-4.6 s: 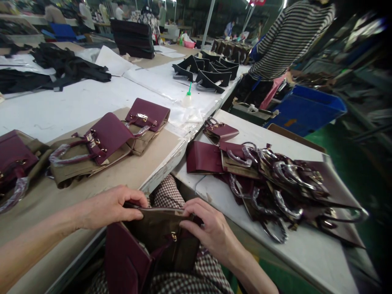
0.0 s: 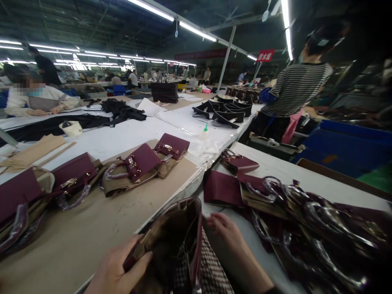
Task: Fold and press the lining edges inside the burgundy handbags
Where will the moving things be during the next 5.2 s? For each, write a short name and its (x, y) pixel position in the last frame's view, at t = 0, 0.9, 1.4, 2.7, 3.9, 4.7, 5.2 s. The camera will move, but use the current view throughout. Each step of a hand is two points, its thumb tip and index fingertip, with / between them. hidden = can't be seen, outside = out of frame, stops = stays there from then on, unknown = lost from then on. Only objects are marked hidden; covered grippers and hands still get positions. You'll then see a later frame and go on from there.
burgundy handbag with olive lining: (171, 245) (153, 244) (159, 241) (156, 250) (164, 242) (156, 263) (155, 253)
left hand: (153, 252)/(155, 242) (135, 241)/(137, 235) (142, 237)/(141, 247) (143, 230)/(141, 239) (168, 220)/(173, 216) (155, 243)/(158, 236) (158, 233)/(165, 234)

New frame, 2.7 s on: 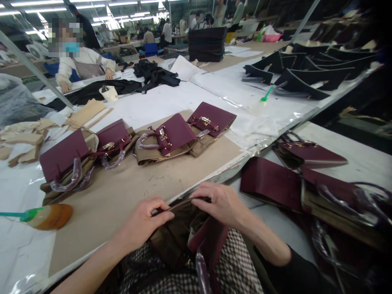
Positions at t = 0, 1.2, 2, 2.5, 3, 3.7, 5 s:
burgundy handbag with olive lining: (187, 237) (197, 234) (188, 257) (188, 246) (190, 252) (204, 255) (199, 257)
left hand: (174, 212)/(171, 219) (202, 209)/(208, 206) (188, 236)/(190, 224) (193, 227)/(199, 225) (195, 229)/(200, 224) (230, 236)/(247, 260) (206, 242)/(217, 241)
right hand: (195, 200)/(191, 202) (209, 245)/(233, 213) (249, 253)/(236, 238) (235, 246)/(240, 239) (240, 254)/(241, 258) (243, 257)/(240, 261) (237, 251)/(242, 256)

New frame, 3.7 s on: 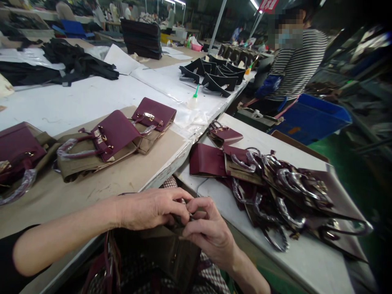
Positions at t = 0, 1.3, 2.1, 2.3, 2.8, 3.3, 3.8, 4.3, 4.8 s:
left hand: (174, 220)/(186, 234) (155, 236)/(165, 231) (154, 215)/(146, 221) (155, 211)/(148, 214) (157, 210)/(150, 210) (156, 211)/(149, 212) (153, 210)/(145, 210) (151, 219)/(151, 203) (137, 218)/(139, 216)
right hand: (185, 233)/(182, 238) (181, 230)/(184, 233) (179, 222)/(174, 213) (179, 222)/(175, 215) (181, 222)/(178, 213) (180, 215)/(174, 214) (179, 218)/(174, 217) (156, 221)/(159, 226) (169, 214)/(156, 213)

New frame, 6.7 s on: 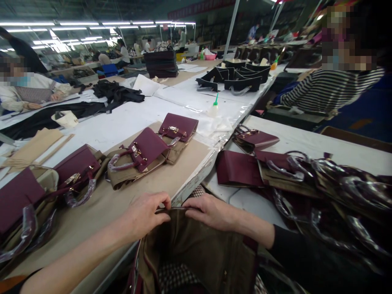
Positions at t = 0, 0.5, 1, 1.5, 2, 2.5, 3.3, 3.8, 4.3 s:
burgundy handbag with olive lining: (191, 249) (191, 253) (190, 250) (189, 250) (190, 249) (180, 250) (182, 254) (183, 251) (182, 251)
left hand: (169, 217)/(168, 214) (174, 225)/(167, 226) (174, 221)/(170, 215) (176, 212)/(169, 214) (176, 213)/(170, 215) (171, 219)/(167, 215) (172, 223)/(171, 219) (169, 214)/(164, 217) (169, 215)/(158, 212)
right hand: (188, 214)/(183, 215) (187, 214)/(180, 214) (217, 237)/(206, 229) (227, 232)/(213, 231) (226, 229)/(212, 224) (177, 216)/(174, 206) (179, 215)/(173, 218) (181, 214)/(176, 210) (182, 215)/(177, 213)

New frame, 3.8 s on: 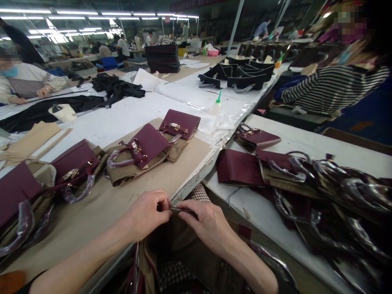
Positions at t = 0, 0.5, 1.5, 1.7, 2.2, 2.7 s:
burgundy handbag with olive lining: (184, 252) (184, 251) (179, 255) (177, 259) (196, 255) (201, 255)
left hand: (170, 213)/(165, 216) (170, 214)/(159, 211) (160, 222)/(163, 224) (161, 225)/(163, 225) (167, 231)/(170, 228) (170, 235)/(175, 235)
right hand: (182, 213)/(177, 209) (184, 214)/(178, 212) (171, 217)/(170, 219) (171, 218)/(165, 219) (189, 218)/(187, 224) (185, 222)/(177, 221)

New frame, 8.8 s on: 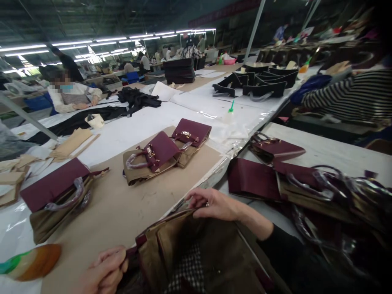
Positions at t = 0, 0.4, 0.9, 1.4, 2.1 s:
burgundy handbag with olive lining: (196, 253) (194, 250) (191, 243) (185, 239) (191, 241)
left hand: (124, 247)/(124, 268) (141, 243)/(140, 230) (157, 228)/(152, 222) (153, 223)/(154, 223) (157, 225)/(159, 224)
right hand: (195, 217)/(186, 202) (196, 210)/(185, 200) (181, 209)/(173, 204) (174, 214)/(176, 214) (180, 217)/(182, 216)

